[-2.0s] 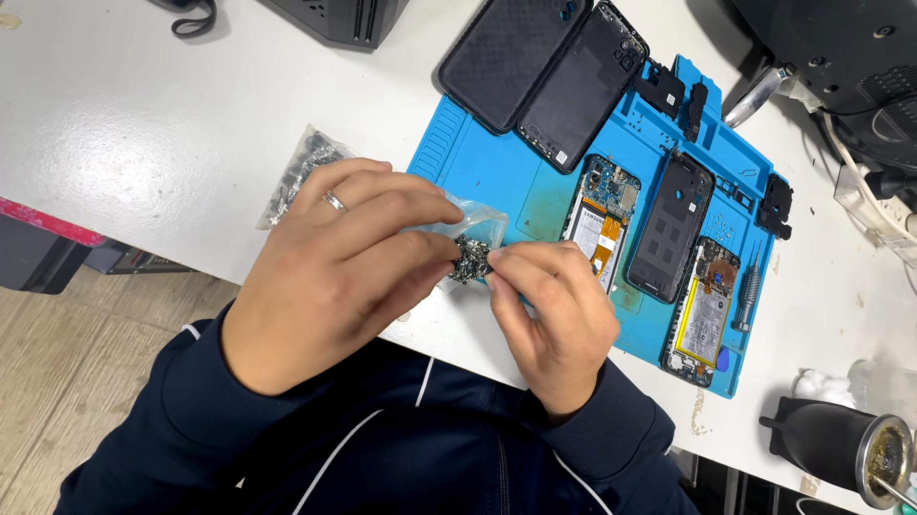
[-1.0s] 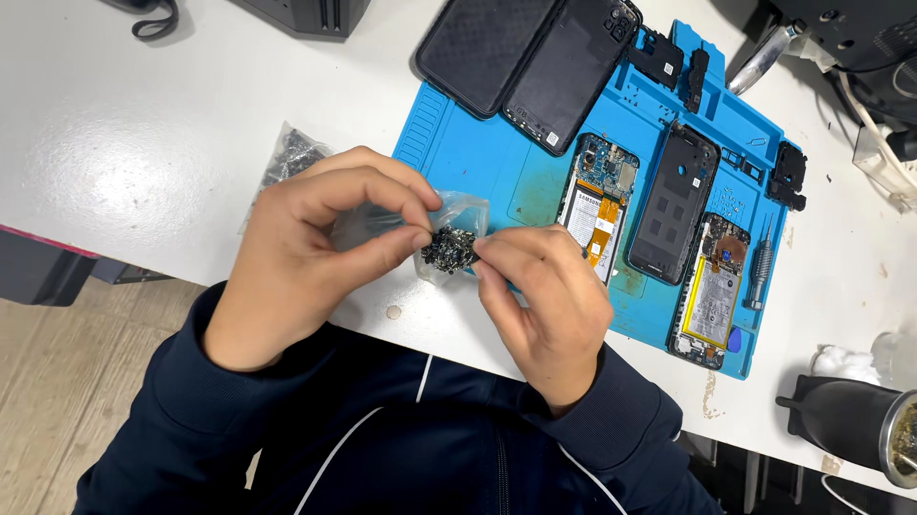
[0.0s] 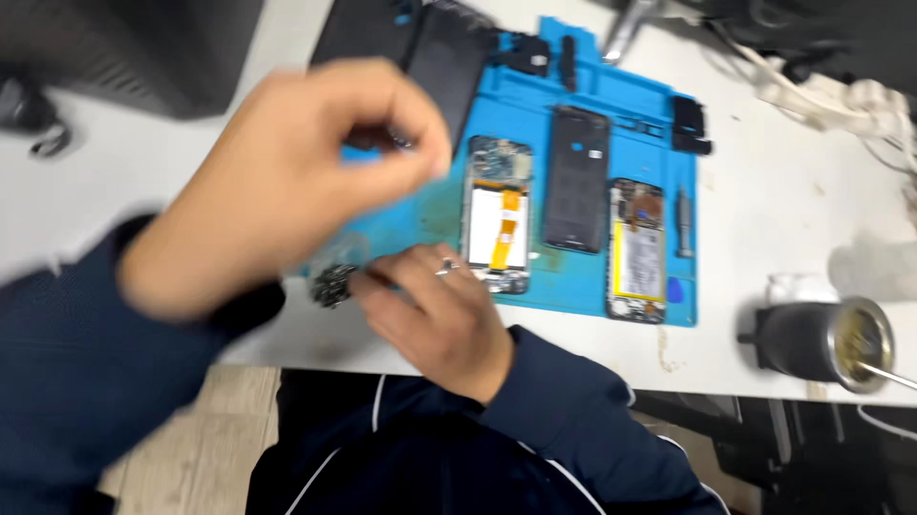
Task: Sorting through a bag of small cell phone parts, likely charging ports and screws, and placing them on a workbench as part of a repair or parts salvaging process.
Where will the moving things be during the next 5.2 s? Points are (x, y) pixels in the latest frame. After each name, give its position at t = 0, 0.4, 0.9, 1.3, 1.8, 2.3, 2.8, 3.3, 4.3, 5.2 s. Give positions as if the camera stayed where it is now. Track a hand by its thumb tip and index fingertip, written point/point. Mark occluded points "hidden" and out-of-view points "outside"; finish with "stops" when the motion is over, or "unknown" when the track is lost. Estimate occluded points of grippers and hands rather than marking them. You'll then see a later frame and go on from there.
magnet covered in small screws: (334, 285) (359, 289) (366, 287) (349, 284) (343, 301) (452, 286) (476, 246) (429, 263) (446, 285) (463, 292)
left hand: (430, 161)/(438, 173) (527, 81)/(514, 99) (522, 75)/(522, 81) (336, 260)/(344, 235) (264, 272)/(304, 255) (259, 276)/(290, 255) (278, 270)/(299, 254) (348, 324)/(337, 240) (379, 341)/(376, 258) (381, 354)/(390, 294)
right hand: (367, 285)/(355, 276) (401, 273)/(384, 291) (398, 269)/(390, 287) (378, 284)/(374, 277) (380, 309)/(365, 308) (456, 296)/(480, 277) (481, 263)/(489, 238) (455, 272)/(458, 258) (447, 281)/(426, 280) (463, 292)/(442, 293)

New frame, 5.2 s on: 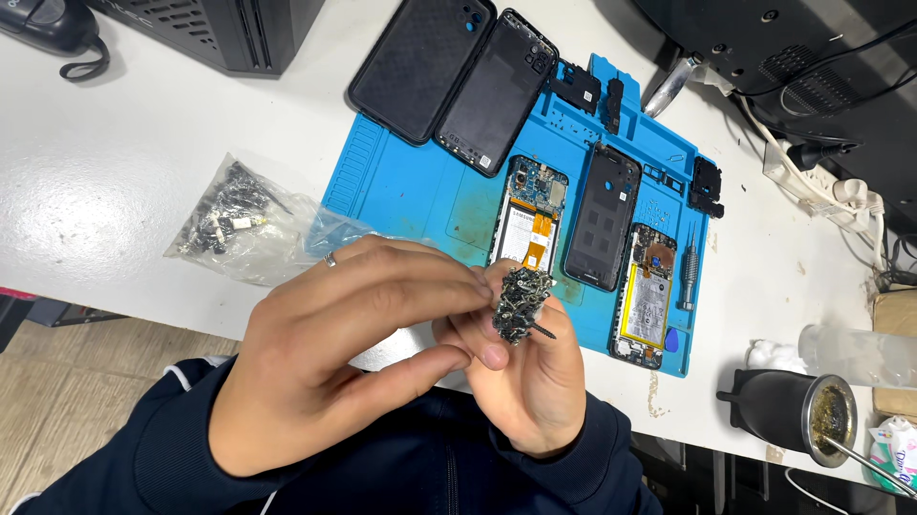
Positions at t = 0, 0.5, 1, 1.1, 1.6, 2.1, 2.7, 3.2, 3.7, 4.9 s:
magnet covered in small screws: (521, 303) (532, 322) (535, 346) (535, 350) (497, 335) (471, 286) (423, 258) (401, 270) (377, 272) (398, 280)
left hand: (467, 354)/(486, 296) (476, 378)/(496, 341) (489, 382)/(497, 373) (485, 380)/(498, 373) (448, 348)/(447, 316) (467, 296)/(480, 269) (434, 267)/(427, 245) (403, 282)/(398, 252) (366, 275)/(380, 250) (388, 294)/(404, 263)
right hand: (525, 304)/(497, 300) (535, 313)/(499, 311) (550, 338)/(497, 337) (493, 369)/(501, 340) (527, 349)/(530, 317) (484, 296)/(488, 288) (475, 291)/(488, 270) (475, 304)/(472, 294) (456, 320)/(450, 305) (483, 284)/(472, 288)

